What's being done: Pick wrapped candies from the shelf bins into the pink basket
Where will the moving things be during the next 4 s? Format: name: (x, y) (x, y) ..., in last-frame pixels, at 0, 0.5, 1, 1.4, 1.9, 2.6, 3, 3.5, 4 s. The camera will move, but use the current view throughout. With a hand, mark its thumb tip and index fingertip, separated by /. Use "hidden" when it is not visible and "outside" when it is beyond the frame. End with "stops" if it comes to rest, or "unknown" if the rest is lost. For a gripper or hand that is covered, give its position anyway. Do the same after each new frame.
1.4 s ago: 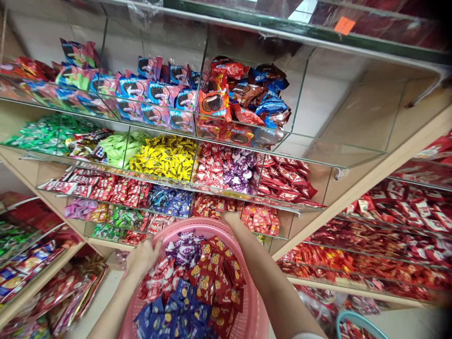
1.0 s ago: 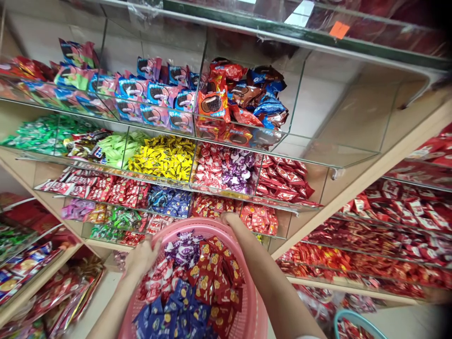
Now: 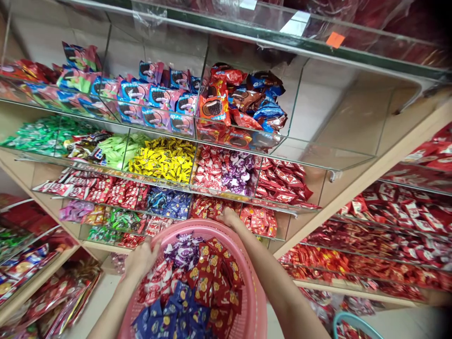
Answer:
red wrapped candies: (222, 216) (229, 222) (221, 259) (224, 287) (223, 294) hidden hidden hidden hidden
right hand: (217, 218)/(222, 215) (223, 230)/(225, 219) (222, 269)/(227, 261) (229, 303)/(230, 293) (229, 290)/(228, 290) (226, 209)/(221, 206) (227, 211)/(222, 205) (226, 213)/(222, 205) (230, 228)/(219, 215)

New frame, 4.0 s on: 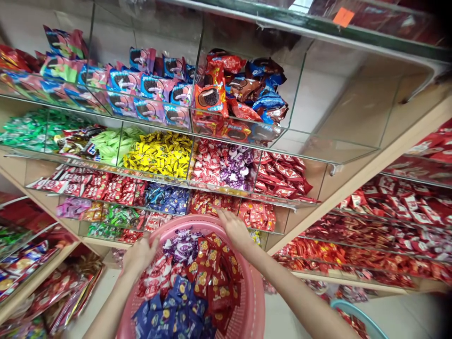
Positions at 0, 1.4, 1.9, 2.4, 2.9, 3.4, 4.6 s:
red wrapped candies: hidden hidden hidden hidden (222, 216) (225, 264) hidden
right hand: (228, 223)/(217, 211) (220, 216)/(217, 211) (217, 208)/(218, 210) (217, 206)/(216, 208) (222, 211)/(217, 209) (228, 260)/(226, 250) (219, 208)/(222, 202)

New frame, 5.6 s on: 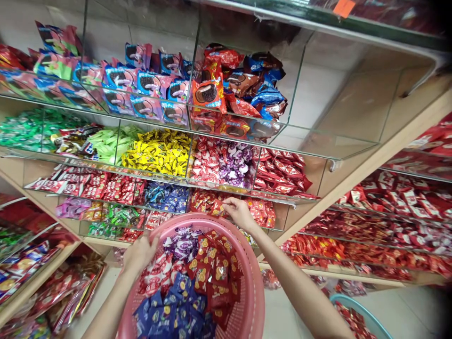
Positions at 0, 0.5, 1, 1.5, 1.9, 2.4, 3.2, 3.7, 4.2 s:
red wrapped candies: (225, 210) (231, 284) (236, 279) (235, 270) hidden hidden hidden hidden hidden
right hand: (223, 205)/(221, 207) (236, 280)/(235, 280) (245, 271)/(239, 275) (248, 265)/(242, 269) (223, 211)/(221, 208) (215, 215)/(221, 201) (215, 207)/(223, 197) (212, 243)/(211, 232) (208, 262)/(205, 258)

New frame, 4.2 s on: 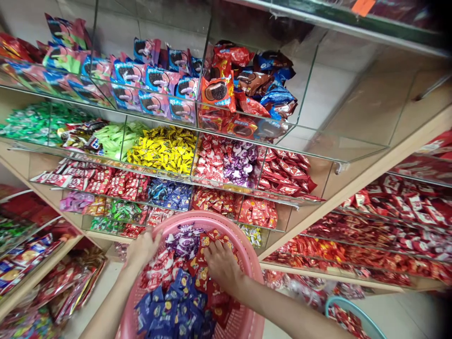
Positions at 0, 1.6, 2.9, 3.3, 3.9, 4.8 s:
right hand: (211, 259)/(208, 255) (211, 194)/(211, 198) (204, 260)/(205, 263) unknown

